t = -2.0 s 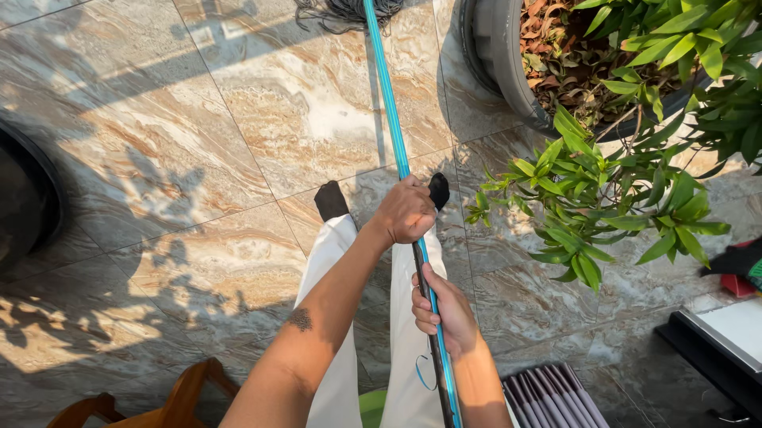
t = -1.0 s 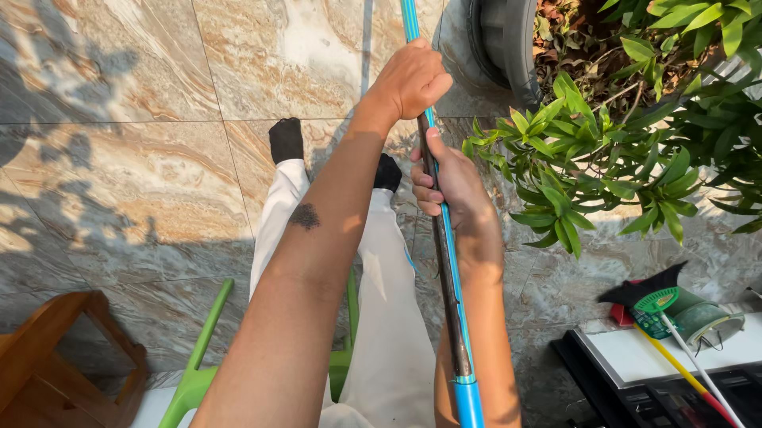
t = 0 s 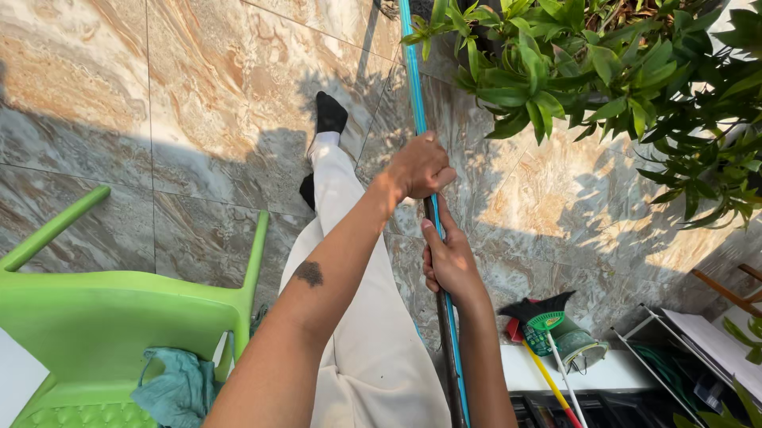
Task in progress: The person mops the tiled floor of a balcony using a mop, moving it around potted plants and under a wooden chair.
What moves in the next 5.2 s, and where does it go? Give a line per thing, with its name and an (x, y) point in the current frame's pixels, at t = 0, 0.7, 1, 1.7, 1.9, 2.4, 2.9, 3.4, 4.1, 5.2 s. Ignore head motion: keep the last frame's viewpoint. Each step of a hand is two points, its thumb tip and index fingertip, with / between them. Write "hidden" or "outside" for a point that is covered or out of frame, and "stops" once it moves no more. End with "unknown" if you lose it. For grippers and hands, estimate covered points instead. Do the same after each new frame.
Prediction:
string mop with blue handle: (418, 107) (430, 143) (365, 132) (195, 209) (221, 197) (391, 93) (336, 236) (278, 285) (326, 266) (474, 193)
left hand: (448, 176)/(428, 178) (469, 198)/(453, 202) (410, 169)/(401, 171) (259, 212)/(262, 222) (285, 204)/(288, 215) (448, 111)/(435, 124) (393, 241)/(395, 247) (327, 273)/(337, 279) (381, 267)/(382, 275) (519, 207)/(505, 214)
right hand: (424, 229)/(439, 199) (450, 253)/(463, 222) (395, 228)/(402, 195) (264, 271)/(258, 235) (293, 271)/(287, 233) (432, 187)/(432, 154) (406, 288)/(422, 287) (339, 318)/(363, 321) (382, 310)/(397, 332) (527, 254)/(525, 271)

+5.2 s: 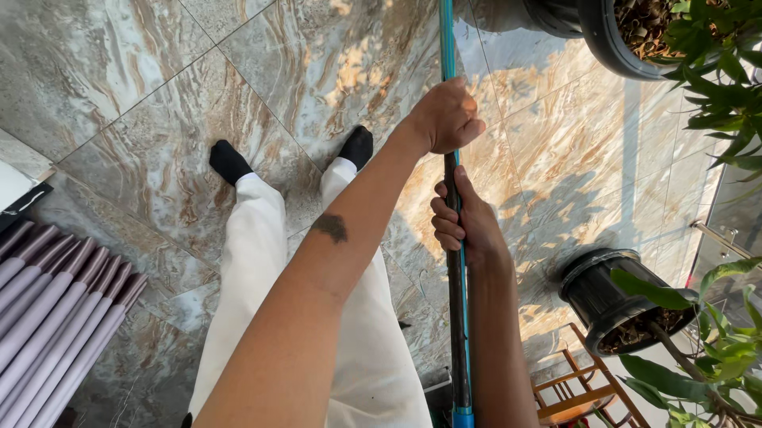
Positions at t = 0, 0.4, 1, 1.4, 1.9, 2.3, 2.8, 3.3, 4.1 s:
string mop with blue handle: (448, 53) (425, 66) (424, 66) (422, 176) (452, 135) (409, 179) (439, 64) (447, 148) (457, 135)
left hand: (474, 126)/(451, 130) (452, 134)/(432, 138) (448, 141)/(426, 147) (460, 255)/(440, 264) (487, 235)/(457, 244) (445, 249)/(422, 255) (466, 125)/(441, 134) (467, 224)/(449, 230) (469, 78)/(433, 34)
right hand: (463, 173)/(445, 197) (442, 174)/(426, 203) (441, 184)/(427, 213) (453, 298)/(443, 331) (473, 294)/(454, 327) (436, 293)/(425, 320) (450, 171)/(442, 202) (442, 268)/(442, 301) (458, 227)/(468, 254)

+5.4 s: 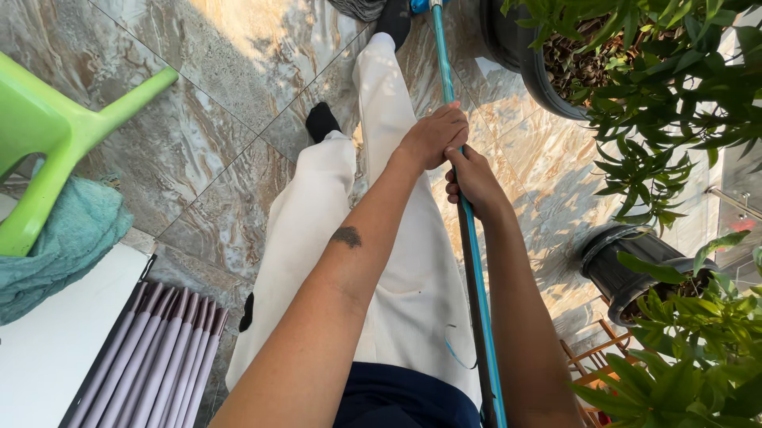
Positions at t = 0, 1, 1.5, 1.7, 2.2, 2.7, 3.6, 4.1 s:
string mop with blue handle: (448, 90) (440, 93) (407, 133) (411, 139) (400, 133) (415, 164) (275, 216) (208, 264)
left hand: (458, 144)/(459, 143) (456, 140)/(457, 139) (440, 166)/(435, 170) (447, 158)/(431, 169) (425, 166)/(410, 176) (441, 202)/(430, 204) (318, 226)/(317, 232) (233, 270)/(235, 262)
right hand: (448, 150)/(446, 159) (447, 141)/(441, 161) (427, 188)/(424, 198) (438, 195)/(438, 203) (418, 202)/(412, 194) (431, 236)/(428, 227) (318, 263)/(322, 259) (248, 290)/(255, 277)

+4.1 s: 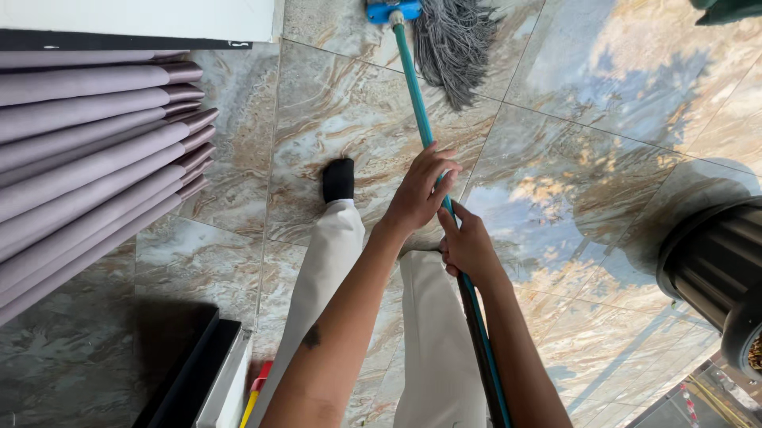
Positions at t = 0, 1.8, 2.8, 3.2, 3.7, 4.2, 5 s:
string mop with blue handle: (426, 137) (491, 152) (554, 74) (676, 112) (666, 153) outside (602, 144)
left hand: (452, 175)/(455, 170) (495, 134)/(475, 136) (533, 215)/(523, 209) (588, 246)/(571, 233) (592, 249)/(578, 244) (622, 395)/(611, 398) (578, 269)/(577, 274)
right hand: (440, 211)/(437, 205) (485, 249)/(486, 283) (518, 326)/(546, 261) outside outside outside outside/(623, 408)

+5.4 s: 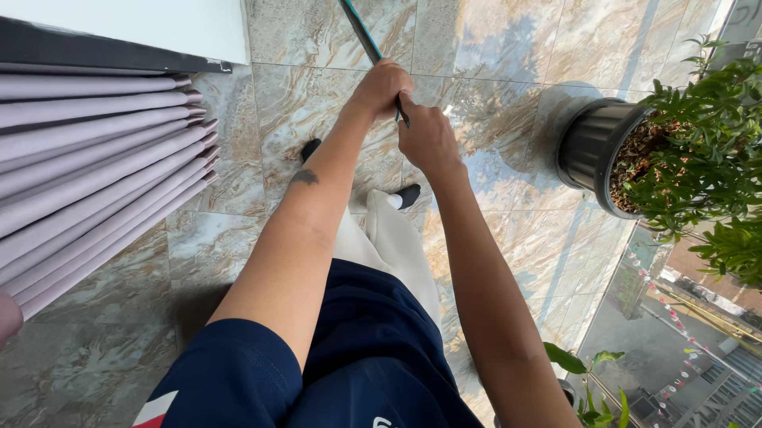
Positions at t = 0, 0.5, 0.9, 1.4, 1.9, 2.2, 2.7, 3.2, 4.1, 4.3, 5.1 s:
string mop with blue handle: (360, 29) (374, 32) (388, 67) (430, 99) (453, 58) (418, 144) (360, 152) (360, 155) (458, 203) (478, 199) (445, 203)
left hand: (411, 99)/(404, 98) (419, 87)/(417, 83) (424, 143)/(412, 138) (441, 165)/(432, 162) (459, 124)/(456, 118) (472, 190)/(454, 197) (412, 180)/(402, 189) (409, 189)/(402, 191) (467, 253)/(457, 253) (473, 244)/(466, 243) (458, 244)/(455, 242)
right hand: (407, 124)/(407, 92) (412, 113)/(412, 88) (432, 193)/(437, 159) (454, 219)/(462, 188) (471, 175)/(480, 143) (500, 258)/(488, 220) (433, 253)/(443, 234) (429, 236)/(425, 238) (484, 299)/(474, 298) (492, 286)/(483, 286) (476, 283)/(471, 290)

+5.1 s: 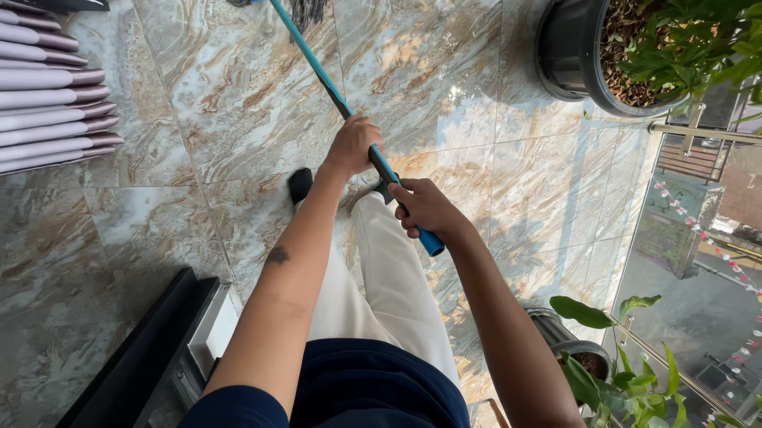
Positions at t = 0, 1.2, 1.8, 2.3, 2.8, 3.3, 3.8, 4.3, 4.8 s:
string mop with blue handle: (330, 88) (372, 69) (496, 90) (520, 152) (513, 179) (529, 145) (531, 201) (567, 235) (584, 255)
left hand: (380, 157)/(376, 155) (401, 146)/(398, 145) (476, 155)/(476, 153) (498, 221)/(493, 218) (487, 243)/(483, 241) (489, 205)/(493, 204) (478, 251)/(475, 243) (512, 276)/(510, 267) (530, 299)/(530, 291)
right hand: (389, 191)/(391, 207) (410, 180)/(407, 192) (507, 187)/(499, 193) (520, 257)/(512, 262) (509, 279)/(499, 279) (513, 242)/(499, 242) (493, 282)/(479, 278) (529, 309)/(521, 310) (555, 335)/(545, 330)

